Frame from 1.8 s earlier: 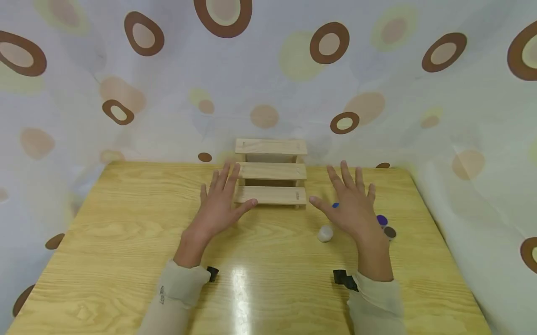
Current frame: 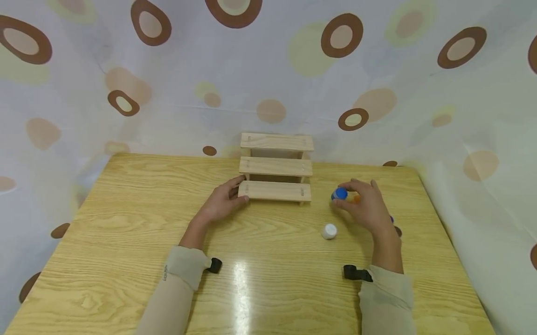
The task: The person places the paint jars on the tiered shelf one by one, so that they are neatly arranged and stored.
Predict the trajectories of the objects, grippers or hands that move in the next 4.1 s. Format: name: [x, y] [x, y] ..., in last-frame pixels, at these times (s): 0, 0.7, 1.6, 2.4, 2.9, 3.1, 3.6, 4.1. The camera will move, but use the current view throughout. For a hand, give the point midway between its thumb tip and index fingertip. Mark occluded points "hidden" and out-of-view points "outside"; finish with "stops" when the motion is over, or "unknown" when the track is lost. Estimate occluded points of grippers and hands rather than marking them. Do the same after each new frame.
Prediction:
blue paint jar: [340, 195] [306, 193] [264, 184] [258, 187] stops
right hand: [339, 194] [307, 191] [265, 184] [261, 184] [288, 184] [310, 186] [336, 209] [333, 223]

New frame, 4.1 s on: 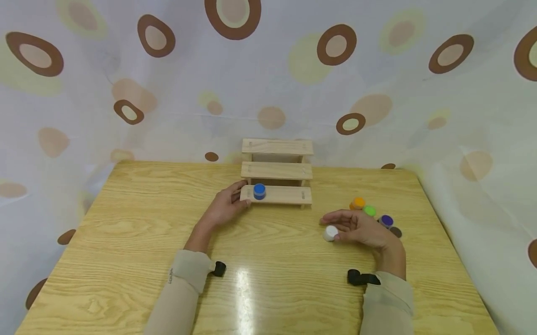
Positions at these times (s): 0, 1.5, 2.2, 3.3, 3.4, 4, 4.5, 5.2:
white paint jar: [331, 233] [312, 202] [298, 188] [291, 192] stops
right hand: [333, 225] [314, 200] [301, 183] [326, 183] [333, 183] [368, 192] [359, 198] [359, 192]

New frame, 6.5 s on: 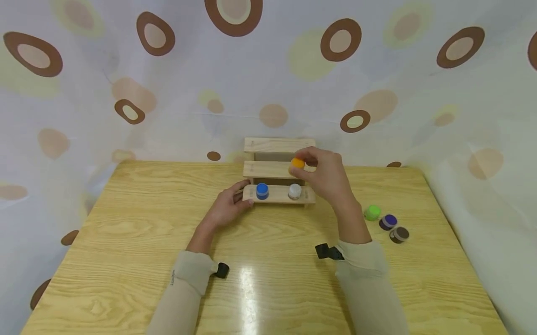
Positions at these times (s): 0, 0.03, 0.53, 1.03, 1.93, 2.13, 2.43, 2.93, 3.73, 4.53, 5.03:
orange paint jar: [297, 166] [295, 165] [273, 164] [267, 163] stops
right hand: [298, 164] [296, 164] [274, 162] [268, 160] [270, 161] [278, 159] [291, 155] [331, 153] [375, 178] [381, 205] [376, 210]

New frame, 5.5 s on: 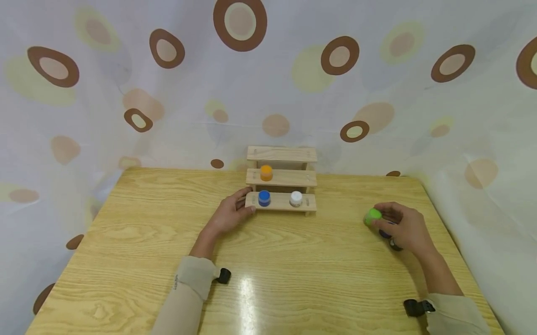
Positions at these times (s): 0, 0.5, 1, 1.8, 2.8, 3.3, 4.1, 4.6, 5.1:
green paint jar: [373, 217] [358, 200] [321, 179] [297, 173] stops
right hand: [375, 213] [360, 197] [325, 178] [301, 171] [324, 172] [350, 182] [389, 202] [384, 213] [383, 220]

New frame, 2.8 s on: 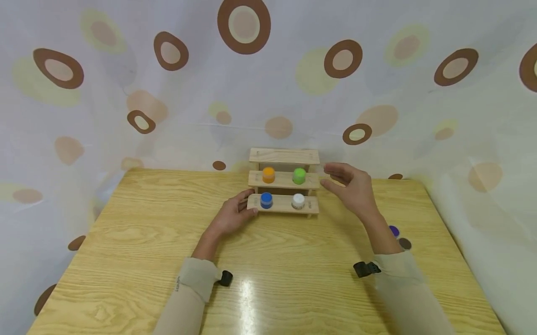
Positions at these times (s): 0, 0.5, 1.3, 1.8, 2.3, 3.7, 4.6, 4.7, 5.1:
purple paint jar: [393, 232] [393, 232] [393, 232] [393, 232] [391, 234] [382, 206] [315, 162] [309, 160] [290, 153]
right hand: [327, 174] [353, 185] [392, 205] [387, 216] [385, 223] [378, 201] [316, 161] [311, 158] [291, 154]

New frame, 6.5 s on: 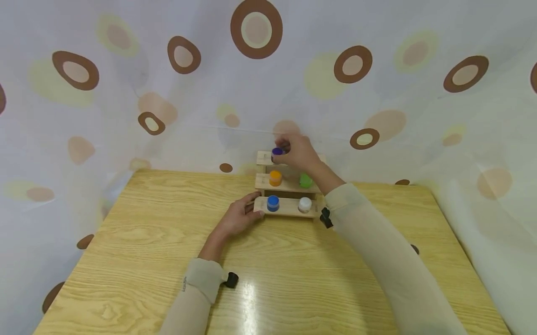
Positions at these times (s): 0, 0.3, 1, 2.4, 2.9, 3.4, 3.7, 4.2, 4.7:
dark brown paint jar: [415, 249] [415, 249] [415, 249] [415, 249] [415, 249] [408, 253] [407, 248] [399, 216] [358, 183]
right hand: [281, 152] [294, 152] [358, 167] [398, 237] [400, 243] [407, 248] [407, 244] [400, 213] [359, 182]

